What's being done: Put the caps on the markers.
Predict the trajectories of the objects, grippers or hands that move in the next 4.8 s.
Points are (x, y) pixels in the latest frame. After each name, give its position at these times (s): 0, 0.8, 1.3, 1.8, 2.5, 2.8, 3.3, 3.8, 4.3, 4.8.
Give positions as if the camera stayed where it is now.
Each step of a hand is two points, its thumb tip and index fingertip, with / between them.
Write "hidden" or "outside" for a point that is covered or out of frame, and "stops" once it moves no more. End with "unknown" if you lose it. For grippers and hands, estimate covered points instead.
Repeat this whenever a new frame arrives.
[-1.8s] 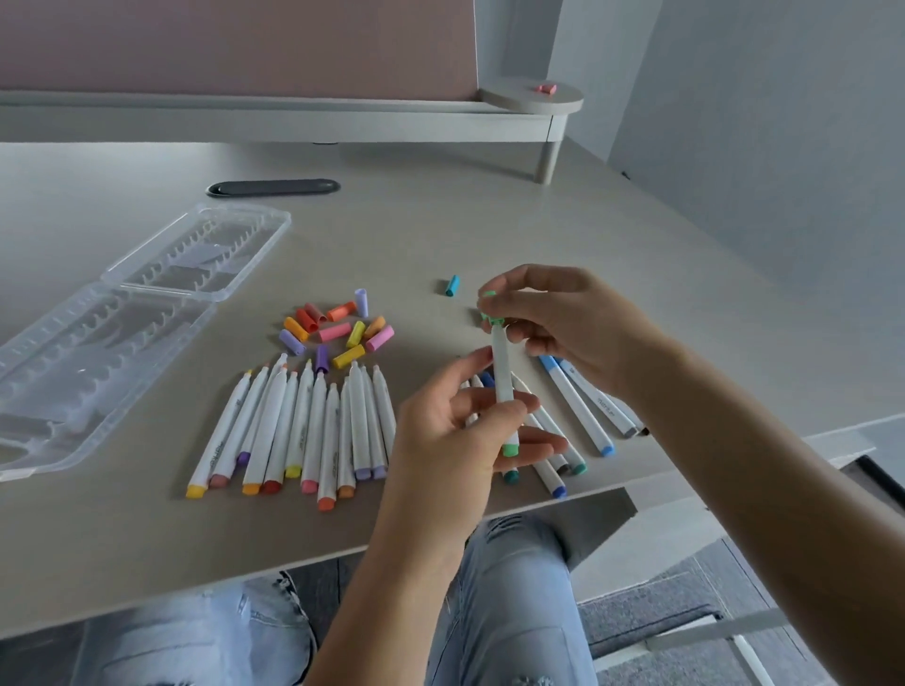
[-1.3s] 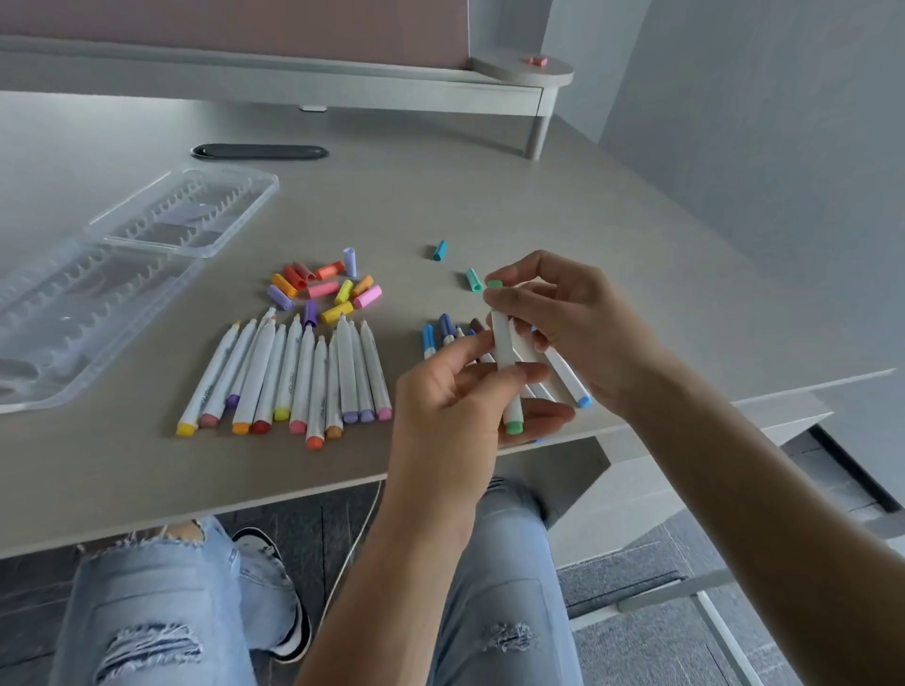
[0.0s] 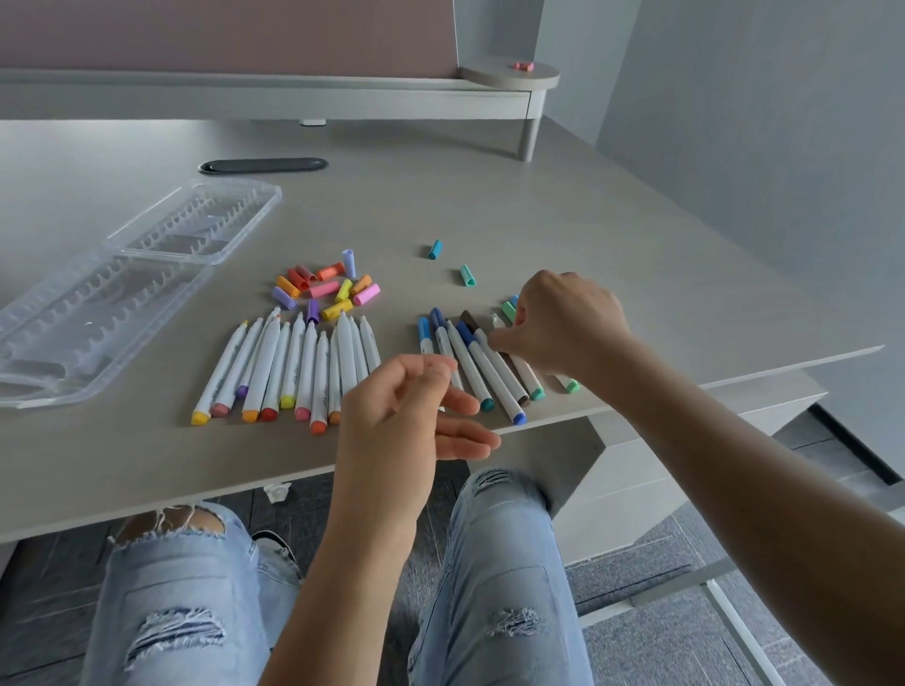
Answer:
white marker with sea green end: (519, 362) (438, 322) (441, 330) (463, 337) (467, 342) (484, 355) (529, 325) (521, 363) stops
sea green cap: (467, 274) (467, 274) (467, 257) (460, 262) (458, 272) (477, 280) (514, 269) hidden hidden hidden
white marker with dark teal end: (468, 366) (468, 366) (468, 366) (468, 366) (468, 366) (468, 366) (468, 366) (468, 366) (468, 366) (450, 298)
left hand: (441, 368)/(462, 375) (452, 337)/(450, 303) (456, 348)/(458, 309) (479, 356)/(478, 316) (487, 356)/(485, 323) (490, 366)/(499, 331) (459, 373)/(485, 377) (404, 379)/(436, 389) (406, 390)/(433, 399) (446, 330)/(439, 316)
right hand: (491, 327)/(533, 330) (482, 272)/(485, 265) (467, 273)/(465, 252) (456, 258)/(456, 255) (454, 279)/(459, 278) (472, 287)/(474, 284) (506, 266)/(505, 269) (473, 310)/(474, 312) (452, 332)/(485, 337) (450, 268)/(471, 294)

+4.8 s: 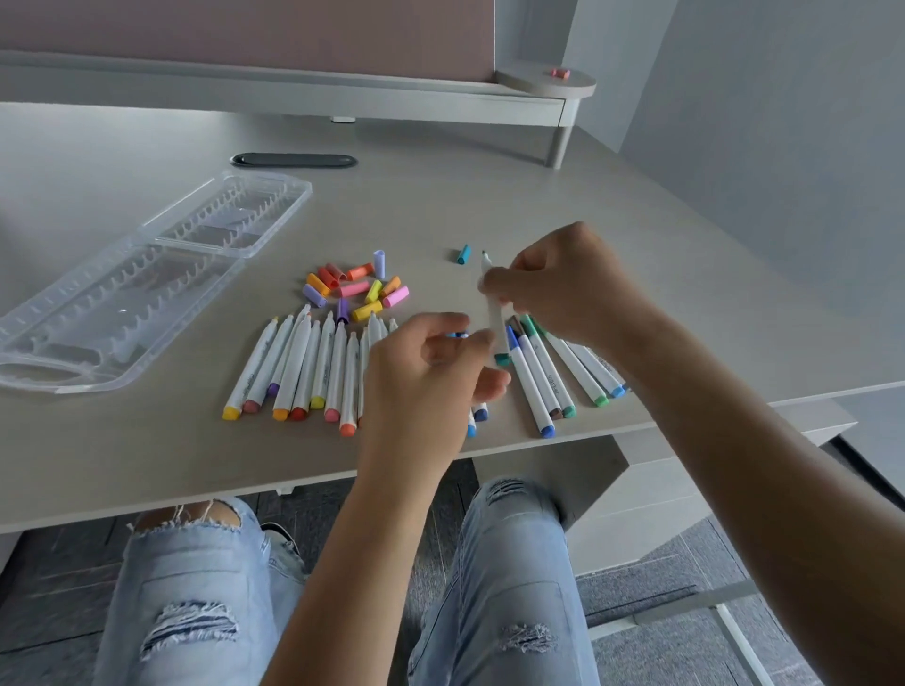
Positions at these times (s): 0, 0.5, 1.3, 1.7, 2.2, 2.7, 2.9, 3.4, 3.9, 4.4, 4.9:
white marker with dark teal end: (495, 311) (449, 264) (448, 251) (455, 279) (485, 289) (490, 342) (493, 352) (475, 402) (503, 398) (506, 384) hidden
dark teal cap: (464, 255) (464, 255) (507, 268) (517, 313) (531, 303) (525, 294) (521, 290) (500, 322) (484, 310) (480, 329) hidden
bunch of capped blue and dark markers: (534, 379) (534, 379) (534, 379) (534, 379) (534, 379) (534, 379) (534, 379) (534, 379) (534, 379) (534, 374) (555, 369)
left hand: (482, 341)/(475, 326) (470, 312)/(458, 273) (454, 294)/(459, 277) (463, 307)/(464, 291) (463, 335)/(485, 318) (466, 377)/(490, 363) (476, 382)/(500, 368) (483, 424)/(496, 399) (456, 419)/(468, 407) (542, 423)/(507, 379) (384, 415)/(378, 376)
right hand: (486, 277)/(505, 304) (457, 261)/(480, 244) (521, 292)/(498, 259) (529, 339)/(513, 309) (549, 307)/(530, 297) (548, 289)/(525, 285) (535, 293)/(520, 280) (513, 332)/(495, 312) (483, 311)/(476, 284) (572, 339)/(567, 311) (454, 354)/(445, 319)

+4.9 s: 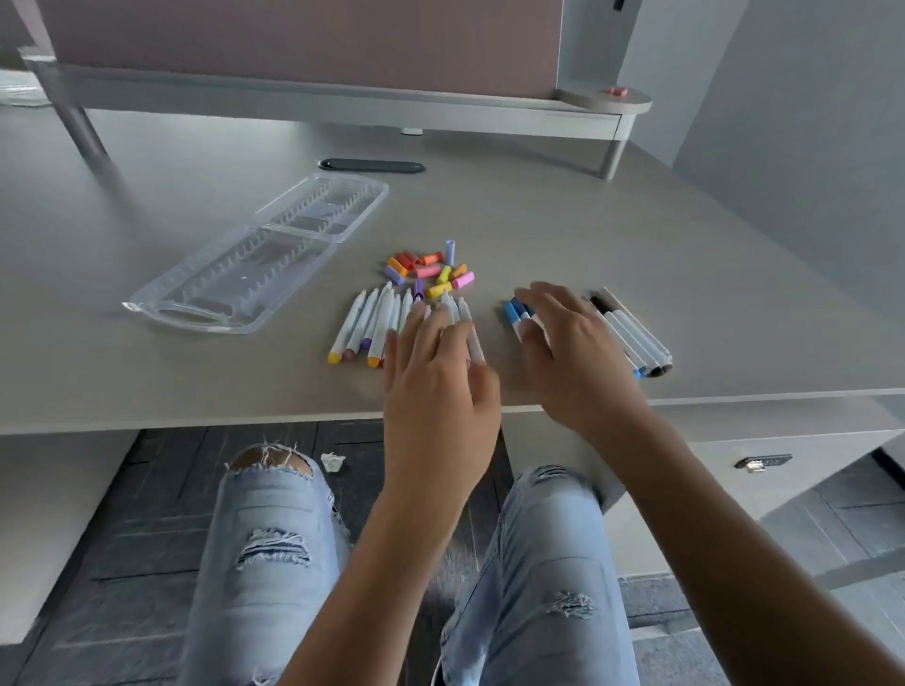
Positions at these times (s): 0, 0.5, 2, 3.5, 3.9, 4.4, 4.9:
white marker with purple end: (375, 315) hidden hidden (336, 221) (344, 244) (364, 285) (370, 307)
dark purple cap: (419, 286) (419, 286) (419, 286) hidden (419, 249) (417, 242) (404, 271)
bunch of capped blue and dark markers: (608, 337) (591, 326) stops
left hand: (461, 363)/(456, 334) (385, 357)/(369, 331) (344, 312)/(344, 309) (351, 260)/(361, 277) (364, 267)/(379, 268) (389, 310)/(403, 305) (392, 314)/(400, 316)
right hand: (520, 320)/(511, 294) (439, 337)/(448, 316) (470, 333)/(460, 323) (416, 240)/(441, 260) (418, 249)/(414, 261) (425, 238)/(402, 238) (401, 251)/(396, 266)

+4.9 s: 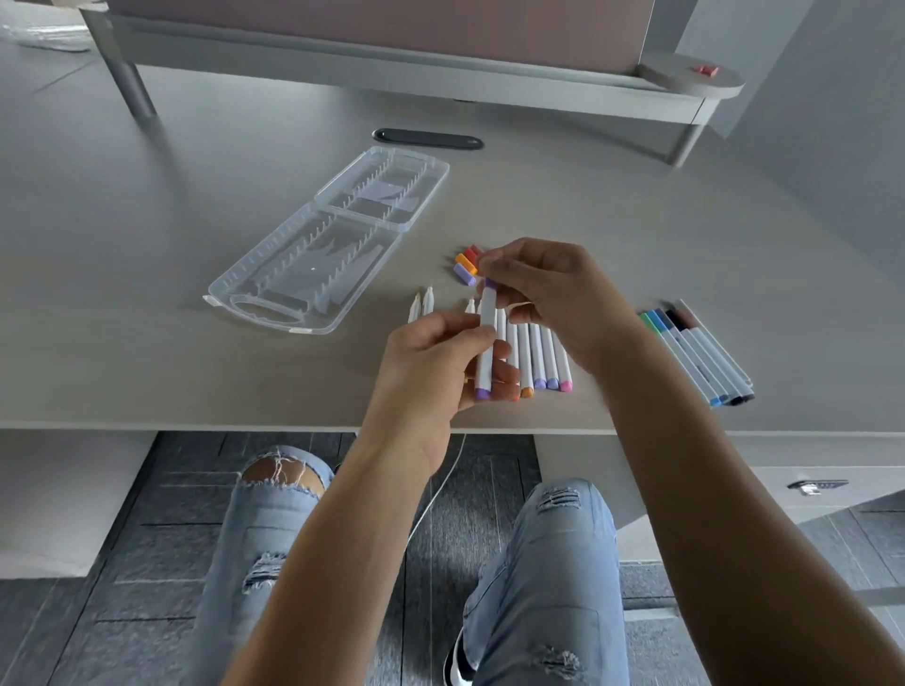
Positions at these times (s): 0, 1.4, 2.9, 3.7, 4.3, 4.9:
white marker with purple end: (485, 344) (436, 337) stops
dark purple cap: (491, 283) (443, 297) stops
white marker with yellow end: (414, 310) (407, 318) (460, 286) (459, 292) (462, 315) (388, 331)
golden yellow cap: hidden hidden (518, 293) (517, 256) (498, 270) (410, 293)
left hand: (486, 335)/(493, 336) (392, 324)/(388, 319) (457, 289)/(470, 285) (442, 307)/(457, 302) (444, 329)/(466, 322) (376, 354)/(396, 343)
right hand: (492, 264)/(483, 277) (508, 265)/(508, 290) (545, 273)/(525, 272) (527, 261)/(511, 256) (516, 262)/(485, 255) (427, 283)/(416, 282)

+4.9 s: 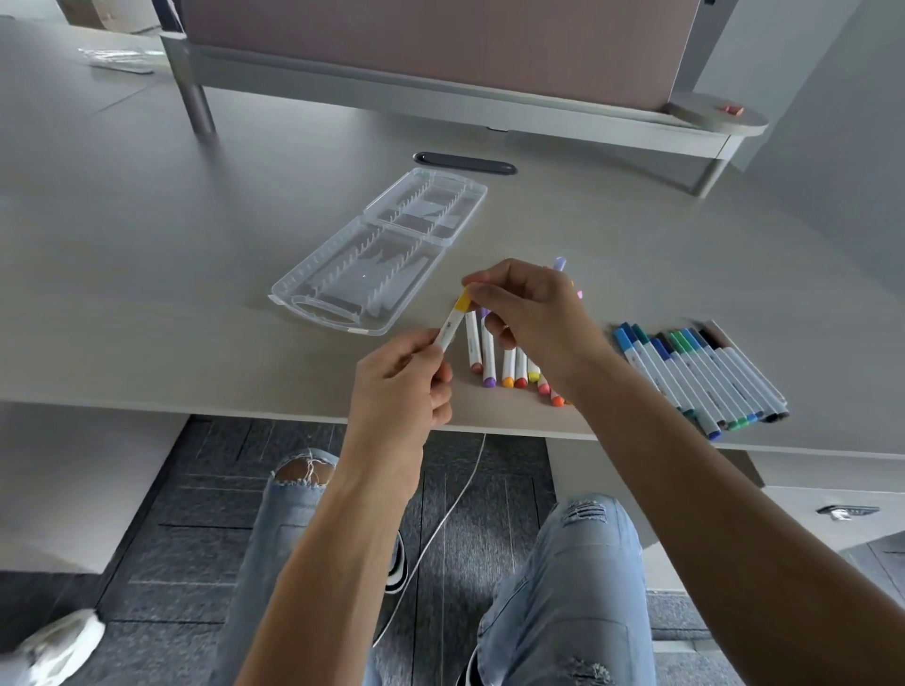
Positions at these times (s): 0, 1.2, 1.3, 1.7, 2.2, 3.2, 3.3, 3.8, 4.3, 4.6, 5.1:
white marker with yellow end: (445, 334) hidden hidden hidden hidden hidden hidden hidden (449, 391) hidden hidden
white marker with dusty pink end: (474, 342) (474, 342) (493, 305) (515, 264) (529, 254) (501, 243) (504, 242) (507, 229) (488, 227) (487, 227) (515, 257)
dusty pink cap: (520, 267) (520, 267) (520, 267) (520, 267) (520, 267) (520, 267) (520, 267) (520, 267) (518, 257) (517, 252) (515, 240)
left hand: (434, 354)/(453, 345) (478, 322)/(469, 329) (475, 321)/(467, 335) (477, 292)/(480, 313) (502, 277)/(514, 284) (484, 271)/(491, 262) (484, 271)/(490, 259) (481, 267)/(484, 253) (474, 269)/(476, 255) (474, 276)/(487, 261) (500, 312)/(523, 300)
right hand: (481, 291)/(470, 290) (607, 306)/(583, 305) (610, 306)/(586, 305) (617, 291)/(593, 294) (595, 275)/(576, 279) (580, 277)/(574, 274) (587, 274)/(579, 270) (534, 252)/(530, 250) (515, 251)/(524, 256) (511, 254)/(526, 262) (524, 237)/(508, 232)

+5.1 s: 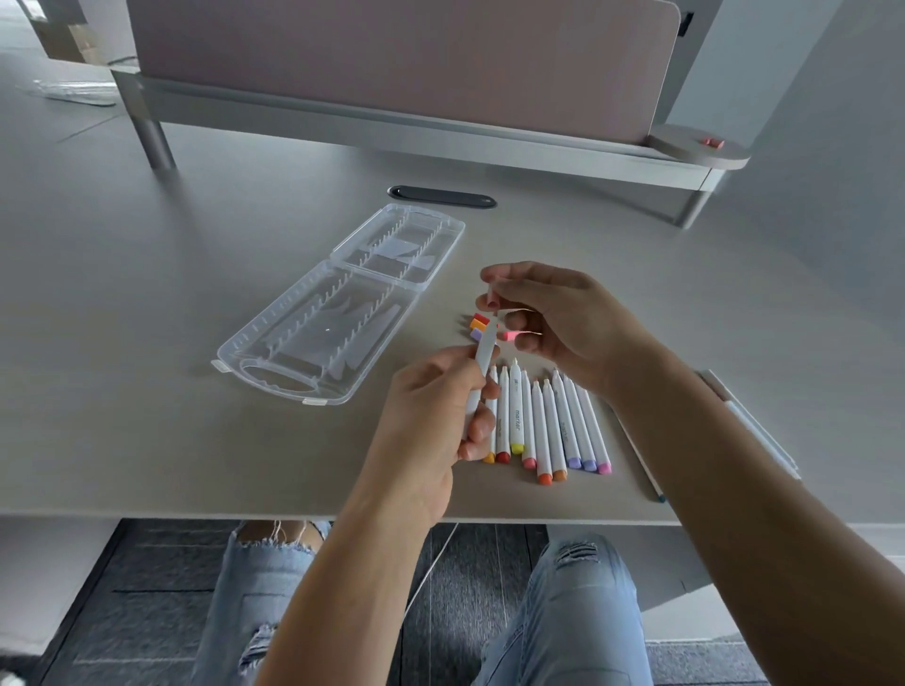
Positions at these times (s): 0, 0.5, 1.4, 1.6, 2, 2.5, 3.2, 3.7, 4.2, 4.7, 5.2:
white marker with dusty pink end: (482, 361) (486, 367) (479, 358) (446, 377) (438, 397) hidden hidden hidden (441, 452) hidden hidden
dusty pink cap: (492, 294) (503, 307) (486, 326) (453, 349) (440, 370) (435, 381) hidden hidden hidden hidden hidden
white marker with red end: (503, 414) (503, 414) (503, 414) (503, 414) (503, 414) (501, 418) (518, 390) (461, 363) (451, 364) (479, 384) (481, 383)
red cap: (481, 318) (481, 318) (481, 318) (481, 318) (481, 318) (481, 318) (481, 318) (481, 318) (479, 306) (491, 300) (496, 316)
left hand: (476, 381)/(502, 366) (481, 376)/(508, 351) (478, 366)/(503, 360) (458, 378)/(454, 362) (448, 392)/(442, 386) (436, 395)/(436, 392) (516, 403)/(496, 377) (466, 385)/(477, 371) (457, 379)/(466, 347) (482, 390)/(495, 360) (469, 392)/(495, 363)
right hand: (502, 291)/(484, 285) (511, 305)/(500, 300) (505, 302)/(495, 305) (559, 326)/(548, 341) (589, 360)/(577, 372) (516, 380)/(529, 382) (531, 360)/(540, 394) (512, 306)/(502, 311) (488, 313)/(498, 317) (501, 304)/(486, 291) (504, 323)/(494, 309)

